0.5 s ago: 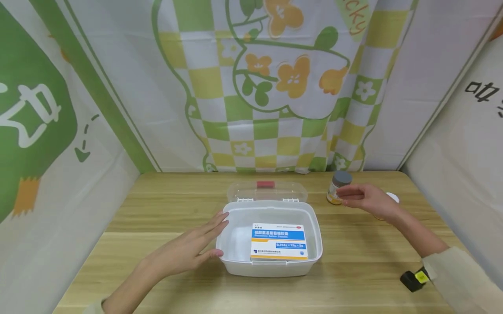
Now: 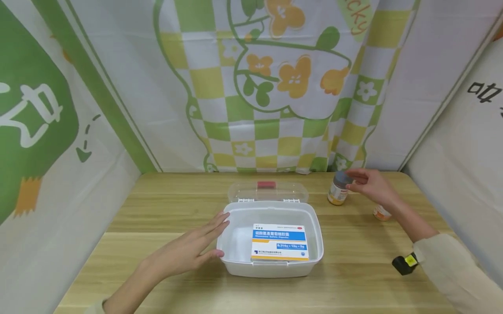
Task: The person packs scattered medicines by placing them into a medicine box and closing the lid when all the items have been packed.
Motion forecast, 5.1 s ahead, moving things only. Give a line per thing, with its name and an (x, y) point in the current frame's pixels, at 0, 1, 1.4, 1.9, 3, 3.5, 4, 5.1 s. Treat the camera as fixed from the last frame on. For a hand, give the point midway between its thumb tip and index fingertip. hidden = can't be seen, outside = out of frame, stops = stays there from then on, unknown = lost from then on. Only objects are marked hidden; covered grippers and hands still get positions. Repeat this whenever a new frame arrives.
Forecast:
gray-capped medicine bottle: (340, 188) (340, 188) (342, 188) (346, 193) (339, 200) (325, 201) (307, 204) (265, 216)
right hand: (336, 179) (331, 180) (335, 179) (340, 183) (333, 189) (319, 192) (301, 197) (257, 208)

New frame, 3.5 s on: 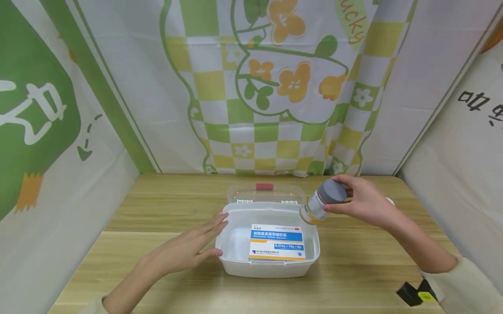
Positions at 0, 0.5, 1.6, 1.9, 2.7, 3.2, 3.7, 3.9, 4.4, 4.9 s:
gray-capped medicine bottle: (322, 201) (305, 204) (264, 215) (254, 219) (240, 226) (236, 234) (234, 240) (235, 242) (232, 243) (233, 246)
right hand: (316, 193) (299, 198) (256, 208) (247, 211) (231, 221) (228, 228) (224, 236) (228, 241) (226, 245) (229, 233)

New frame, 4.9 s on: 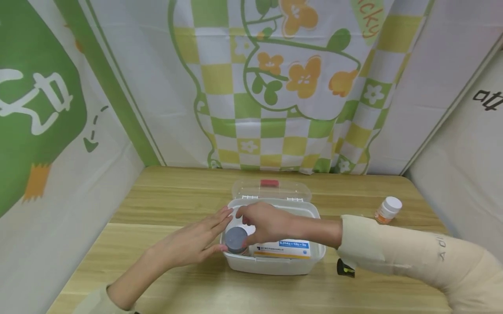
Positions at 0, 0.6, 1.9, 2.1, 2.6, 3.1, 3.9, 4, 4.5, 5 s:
white-capped bottle with orange label: (387, 210) (387, 210) (387, 210) (387, 210) (390, 209) (390, 209) (392, 209) (392, 208) (388, 204) (381, 202)
right hand: (234, 229) (275, 204) (354, 194) (364, 194) (377, 197) (377, 203) (378, 204) (378, 203) (376, 199) (369, 197)

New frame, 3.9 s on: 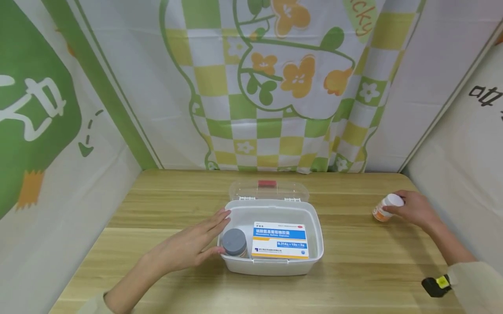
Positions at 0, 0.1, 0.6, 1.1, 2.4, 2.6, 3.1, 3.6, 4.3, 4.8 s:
white-capped bottle with orange label: (387, 208) (387, 207) (383, 203) (375, 201) (336, 207) (328, 207) (311, 209) (294, 208) (271, 205) (257, 204)
right hand: (376, 202) (376, 201) (373, 197) (366, 195) (326, 205) (318, 205) (301, 206) (285, 206) (260, 201) (248, 205)

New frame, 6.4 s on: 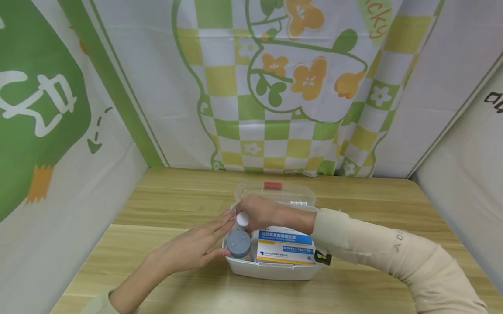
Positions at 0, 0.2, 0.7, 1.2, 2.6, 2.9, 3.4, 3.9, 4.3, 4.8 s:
clear medicine box lid with red handle: (275, 191) (275, 191) (275, 191) (275, 191) (275, 191) (281, 197) (284, 193) (286, 186) (285, 179) (287, 175)
right hand: (234, 223) (234, 224) (237, 220) (259, 198) (306, 194) (303, 197) (303, 195) (305, 186) (307, 180) (309, 176)

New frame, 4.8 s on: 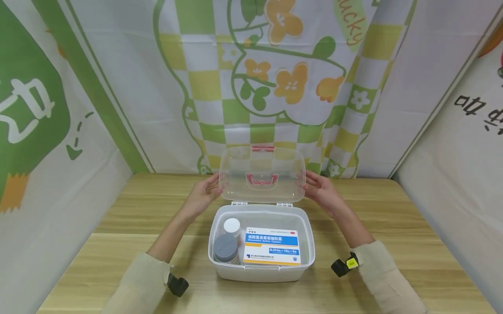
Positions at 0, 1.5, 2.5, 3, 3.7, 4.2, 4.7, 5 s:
clear medicine box lid with red handle: (262, 174) (263, 175) (264, 186) (264, 193) (264, 210) (261, 230) (262, 247) (262, 250)
left hand: (217, 180) (214, 177) (212, 183) (209, 186) (208, 198) (208, 210) (208, 220) (207, 225)
right hand: (295, 178) (297, 179) (300, 187) (302, 193) (304, 203) (303, 214) (304, 225) (305, 230)

